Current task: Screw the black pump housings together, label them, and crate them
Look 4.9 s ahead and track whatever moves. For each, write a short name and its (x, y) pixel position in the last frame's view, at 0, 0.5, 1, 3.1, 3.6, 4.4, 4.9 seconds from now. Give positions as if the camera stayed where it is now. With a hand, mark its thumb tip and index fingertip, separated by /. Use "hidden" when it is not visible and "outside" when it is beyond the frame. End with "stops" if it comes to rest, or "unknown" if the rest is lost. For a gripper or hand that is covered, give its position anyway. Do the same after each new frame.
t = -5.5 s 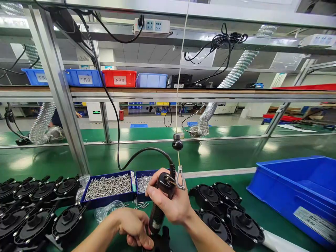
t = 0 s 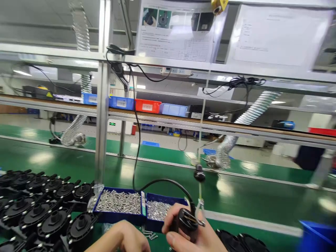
black electric screwdriver: (184, 230) (181, 234) (179, 239) (176, 244) (179, 245) (184, 248) (186, 249)

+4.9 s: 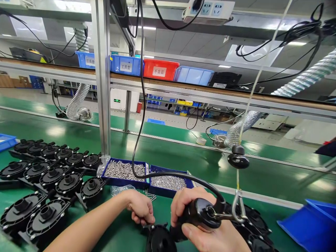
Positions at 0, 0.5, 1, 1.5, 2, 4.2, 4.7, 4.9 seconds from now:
black electric screwdriver: (193, 220) (197, 225) (194, 212) (179, 209) (183, 216) (191, 209) (192, 206) (193, 206)
black pump housing: (160, 241) (161, 242) (164, 247) (160, 247) hidden (163, 240) (159, 232) (159, 231)
left hand: (154, 226)/(147, 223) outside/(148, 230) outside/(152, 233) outside/(149, 239) unknown
right hand: (180, 226)/(181, 221) (184, 236)/(182, 227) (186, 203)/(182, 200) (172, 201)/(170, 199) (175, 209)/(172, 206) (178, 199)/(180, 198) (181, 192)/(182, 195) (181, 192)/(182, 196)

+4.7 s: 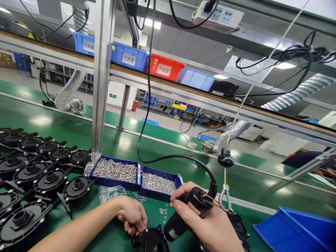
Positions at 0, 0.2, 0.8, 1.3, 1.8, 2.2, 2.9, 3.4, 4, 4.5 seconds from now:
black electric screwdriver: (186, 213) (187, 213) (181, 211) (192, 218) (177, 212) (170, 212) (175, 206) (226, 225) outside outside
black pump housing: (151, 243) (151, 242) (151, 240) (149, 249) (147, 242) (147, 244) hidden hidden outside outside
left hand: (140, 238)/(141, 232) (141, 234)/(141, 232) outside/(145, 233) outside/(145, 239) outside/(142, 240) outside outside/(144, 231) unknown
right hand: (176, 198)/(176, 201) (176, 199)/(176, 201) (173, 204)/(174, 206) (192, 202)/(186, 201) (170, 198)/(167, 199) (163, 202)/(161, 203) (159, 201)/(160, 205) (215, 207)/(210, 205) (335, 232)/(301, 224) outside/(324, 240)

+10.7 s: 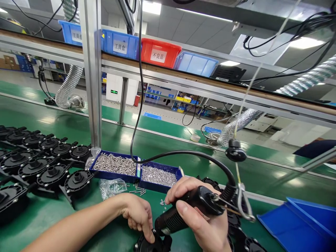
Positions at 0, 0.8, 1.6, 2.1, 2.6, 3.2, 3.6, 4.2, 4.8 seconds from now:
black electric screwdriver: (187, 211) (186, 219) (179, 218) (195, 233) (197, 230) (196, 229) (196, 229) (184, 214) (179, 211)
black pump housing: (153, 244) (153, 244) outside outside outside (150, 246) (148, 244) outside (143, 251)
right hand: (178, 199)/(177, 199) (170, 221)/(172, 214) (175, 238)/(170, 222) (177, 249)/(180, 240) (185, 239)/(183, 229) (185, 240)/(181, 230) (184, 243)/(179, 231) (177, 226)/(172, 214) (174, 202)/(170, 198)

